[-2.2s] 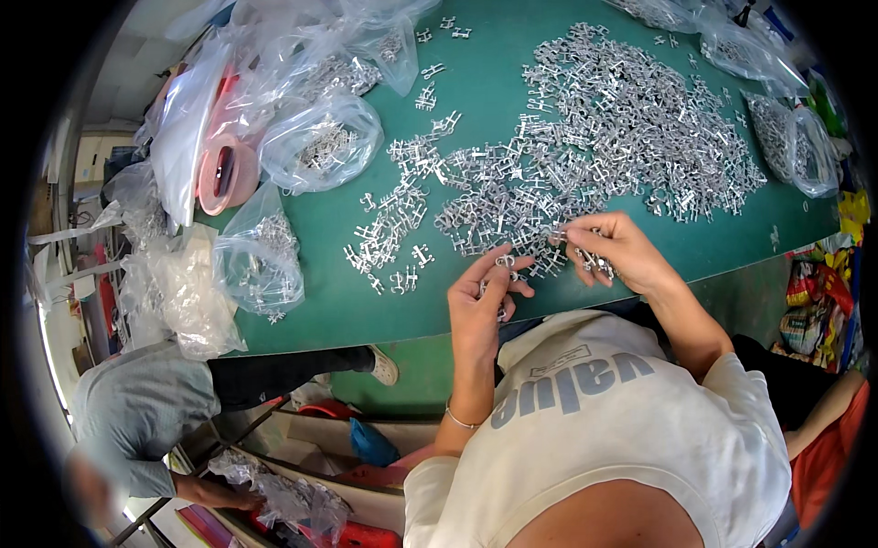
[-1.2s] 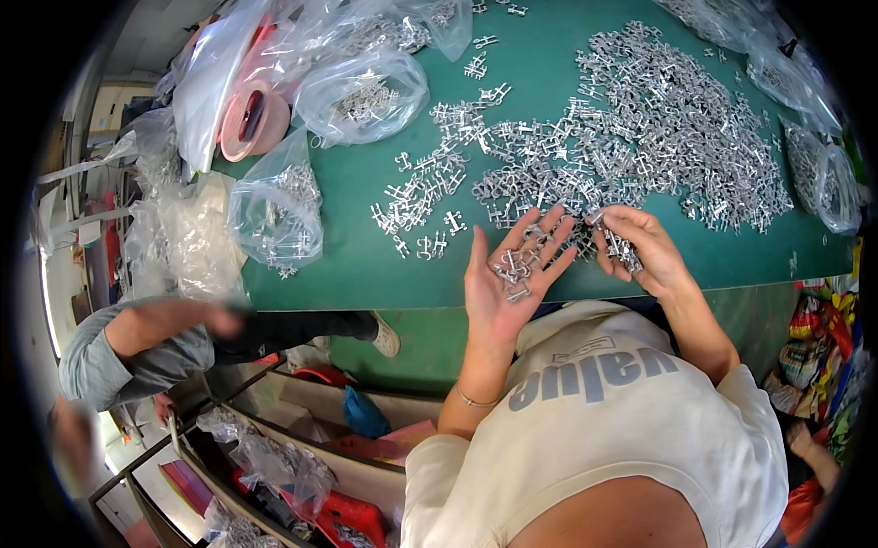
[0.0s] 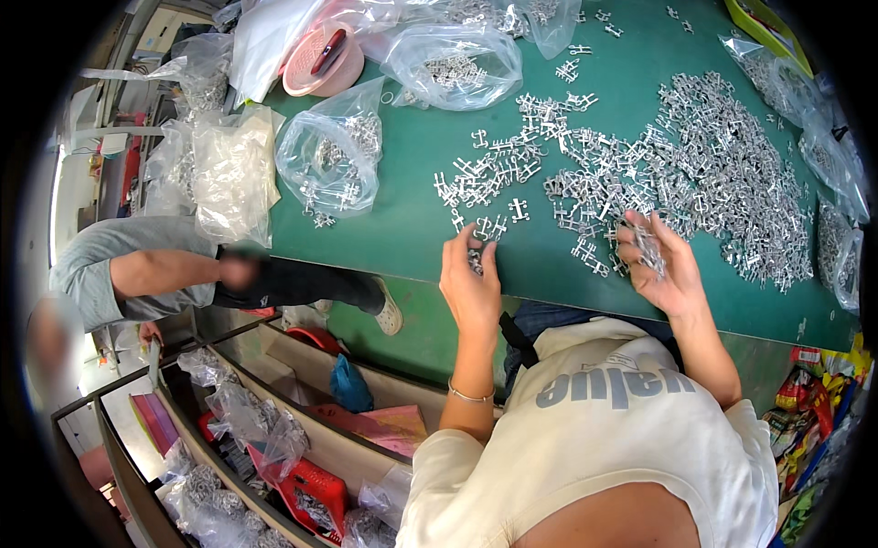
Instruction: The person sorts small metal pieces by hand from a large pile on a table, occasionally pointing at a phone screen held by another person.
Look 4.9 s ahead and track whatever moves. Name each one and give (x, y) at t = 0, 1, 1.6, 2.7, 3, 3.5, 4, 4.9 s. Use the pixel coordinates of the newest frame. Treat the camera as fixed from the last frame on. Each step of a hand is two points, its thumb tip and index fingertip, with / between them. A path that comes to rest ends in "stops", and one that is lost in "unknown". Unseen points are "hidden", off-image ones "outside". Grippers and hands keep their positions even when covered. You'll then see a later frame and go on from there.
handful of small metal pieces: (475, 256) (496, 269) (517, 271) (579, 271) (576, 272) (590, 270) (629, 237) (569, 231)
handful of small metal pieces: (649, 251) (599, 218) (598, 225) (749, 266) (781, 243) hidden hidden hidden
left hand: (489, 246)/(473, 227) (478, 243)/(480, 240) (494, 238)/(507, 216) (573, 235)/(582, 224) (571, 229)/(582, 218) (589, 231)/(597, 217) (638, 232)/(641, 208) (591, 220)/(595, 221)
right hand: (653, 215)/(629, 216) (574, 190)/(561, 198) (632, 181)/(582, 178) (774, 254)/(751, 227) (799, 228)/(783, 213) (813, 134)/(800, 116) (680, 245)/(722, 205) (688, 224)/(719, 176)

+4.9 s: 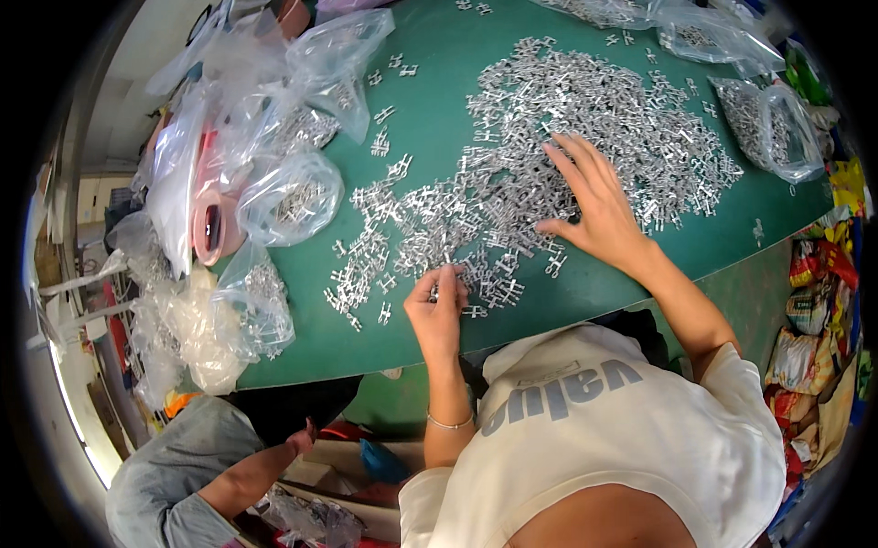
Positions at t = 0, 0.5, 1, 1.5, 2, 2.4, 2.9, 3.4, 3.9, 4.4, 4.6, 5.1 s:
handful of small metal pieces: (436, 290) (429, 285) (412, 265) (409, 303) (462, 327) (471, 327) (386, 326) (388, 347) (405, 346) (385, 345) (381, 343) (369, 336)
handful of small metal pieces: hidden hidden hidden hidden (535, 230) (528, 248) (484, 258) (440, 269) (397, 281) (417, 282) (414, 278) (406, 270)
left hand: (452, 271)/(459, 267) (442, 270)/(429, 255) (425, 249)/(421, 241) (405, 272)/(409, 261) (460, 298)/(473, 281) (469, 299)/(479, 283) (394, 310)/(399, 307) (374, 332)/(381, 320) (384, 319)/(416, 312) (395, 327)/(390, 318) (397, 314)/(381, 308) (381, 298)/(364, 292)
right hand: (547, 222)/(549, 157) (540, 278)/(530, 243) (536, 211)/(520, 182) (531, 207)/(522, 182) (550, 227)/(526, 226) (544, 247)/(525, 233) (526, 234)/(516, 215) (396, 282)/(392, 273) (401, 284)/(393, 281) (401, 266)/(410, 281) (389, 261)/(392, 248) (386, 275)/(373, 270)

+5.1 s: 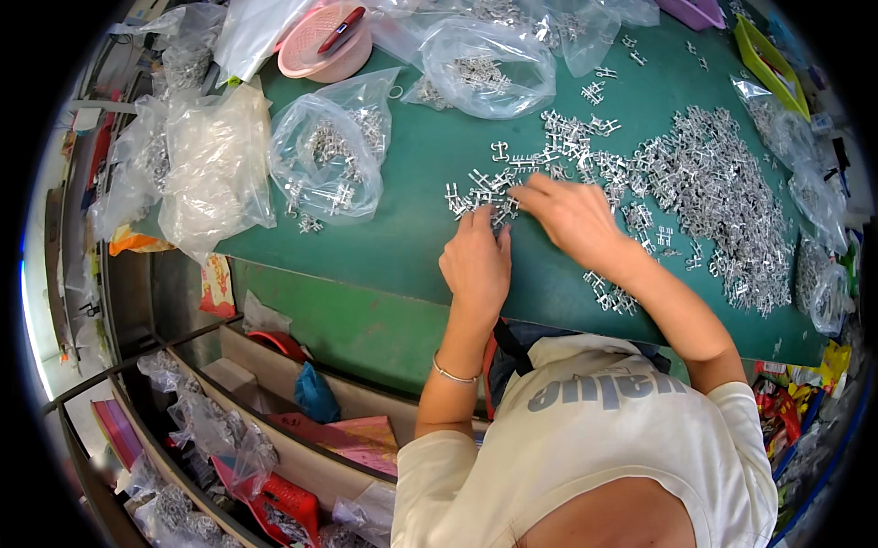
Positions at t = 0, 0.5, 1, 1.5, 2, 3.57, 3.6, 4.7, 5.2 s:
handful of small metal pieces: (483, 262) (475, 247) (490, 219) hidden hidden hidden hidden (479, 281) (488, 281)
handful of small metal pieces: (587, 219) (578, 207) (622, 192) hidden hidden (655, 49) (654, 47) (653, 49) (680, 85)
clear plastic bag with a few metal pieces: (587, 33) (587, 33) (587, 33) (587, 33) (587, 33) (587, 33) (587, 33) (598, 2) (560, 18)
left hand: (504, 228)/(490, 211) (505, 236)/(493, 222) (511, 207)/(500, 180) (509, 175)/(503, 153) (779, 381)/(798, 315) unknown
right hand: (541, 209)/(531, 196) (555, 202)/(548, 191) (625, 162)/(607, 165) (643, 94)/(643, 84) (645, 62)/(644, 71) (652, 25)/(641, 35) (650, 24)/(641, 34) (638, 30)/(631, 37) (597, 57)/(604, 53)

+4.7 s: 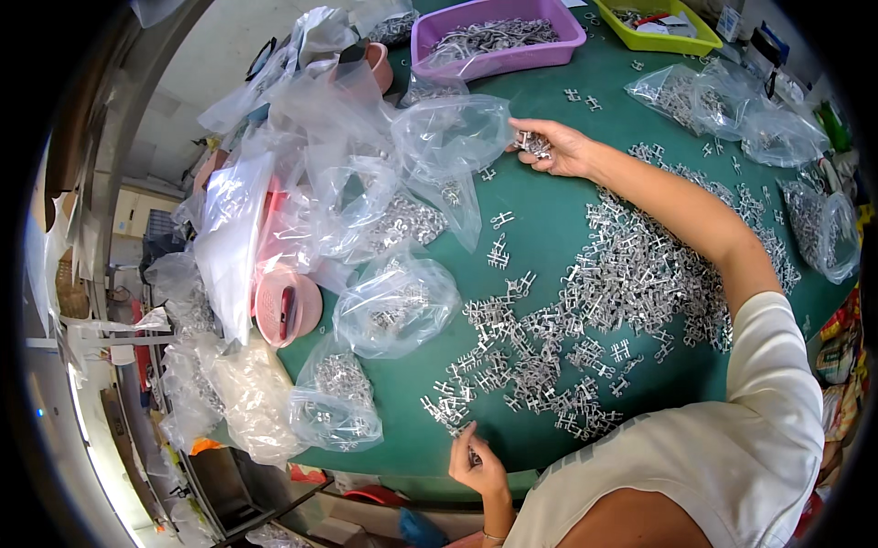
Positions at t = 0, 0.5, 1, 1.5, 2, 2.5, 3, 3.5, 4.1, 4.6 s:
handful of small metal pieces: (473, 456) (483, 451) (477, 448) (553, 449) (567, 421) (599, 408) (594, 429) (604, 433) (618, 422) (614, 423)
handful of small metal pieces: (532, 142) (571, 177) (618, 225) (695, 374) (687, 372) (679, 370) (673, 369) (673, 400) (674, 403) (679, 388)
clear plastic bag with a few metal pieces: (450, 148) (438, 177) (454, 153) stops
left hand: (471, 434)/(474, 423) (477, 430)/(480, 418) (473, 427)/(476, 416) (553, 421)/(561, 409) (576, 412)/(574, 395) (606, 397)/(601, 384) (601, 397)/(609, 401) (597, 397)/(630, 394) (599, 388)/(642, 376) (596, 392)/(636, 380)
right hand: (507, 136)/(507, 145) (493, 185)/(498, 173) (607, 198)/(584, 211) (686, 345)/(671, 363) (644, 366)/(640, 355) (657, 382)/(655, 368) (657, 374)/(659, 361) (668, 383)/(659, 385) (658, 408)/(645, 397) (695, 349)/(662, 361)

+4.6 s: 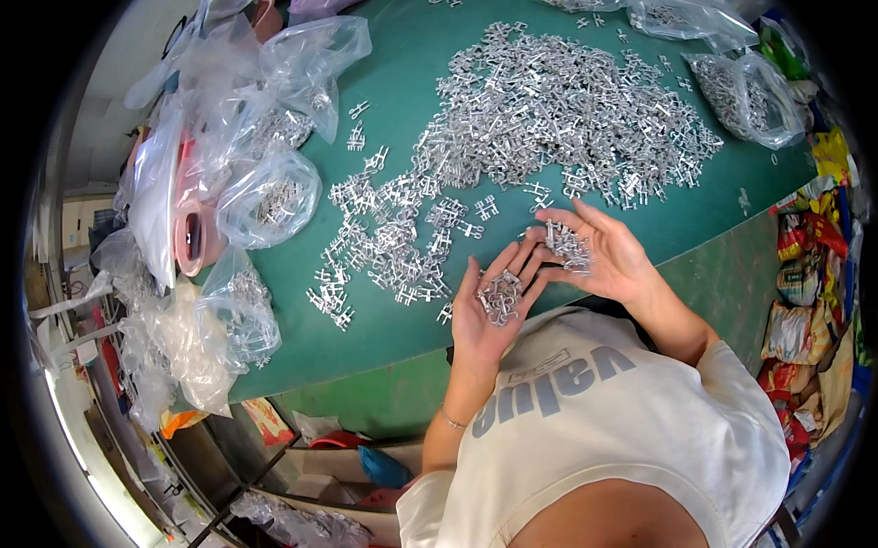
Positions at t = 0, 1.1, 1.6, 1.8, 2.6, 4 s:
handful of small metal pieces: (499, 295) (503, 239) (493, 252) (531, 251) (522, 252) (391, 261)
handful of small metal pieces: (567, 245) (593, 219) (607, 215) (599, 220) (599, 240) hidden
left hand: (471, 261)/(514, 243) (512, 240)/(504, 225) (512, 243)/(503, 219) (558, 246)/(548, 216) (548, 239)/(541, 204) (409, 246)/(393, 234)
right hand: (576, 198)/(535, 214) (583, 222)/(582, 200) (584, 218)/(583, 205) (578, 225)/(572, 223) (586, 214)/(569, 213) (524, 205)/(526, 189)

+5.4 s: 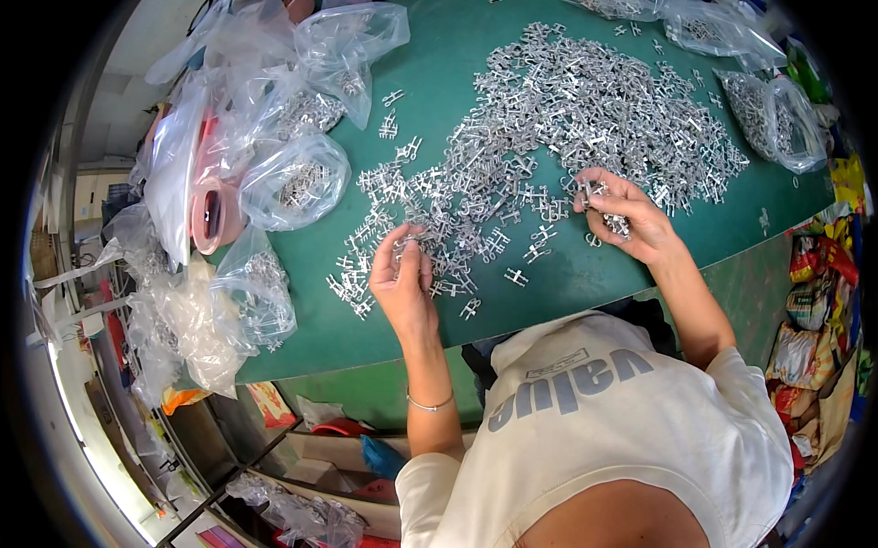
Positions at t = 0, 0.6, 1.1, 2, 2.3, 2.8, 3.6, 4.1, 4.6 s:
handful of small metal pieces: (403, 255) (415, 273) (445, 274) (432, 275) (488, 270) (399, 331) (501, 271) (551, 249) (563, 258)
handful of small metal pieces: (613, 219) (551, 195) (558, 231) (543, 257) (548, 256) (540, 272) (570, 249) (640, 229) (635, 250)
left hand: (414, 244)/(409, 229) (436, 262)/(446, 247) (470, 270)/(481, 258) (459, 256)/(458, 237) (510, 262)/(499, 243) (408, 308)/(408, 301) (522, 252)/(523, 244) (577, 238)/(574, 217) (594, 243)/(593, 230)
right hand: (597, 195)/(577, 183) (541, 201)/(544, 187) (550, 213)/(523, 206) (515, 231)/(509, 235) (521, 228)/(515, 233) (515, 241)/(516, 254) (544, 245)/(535, 249) (625, 220)/(612, 227) (613, 243)/(605, 245)

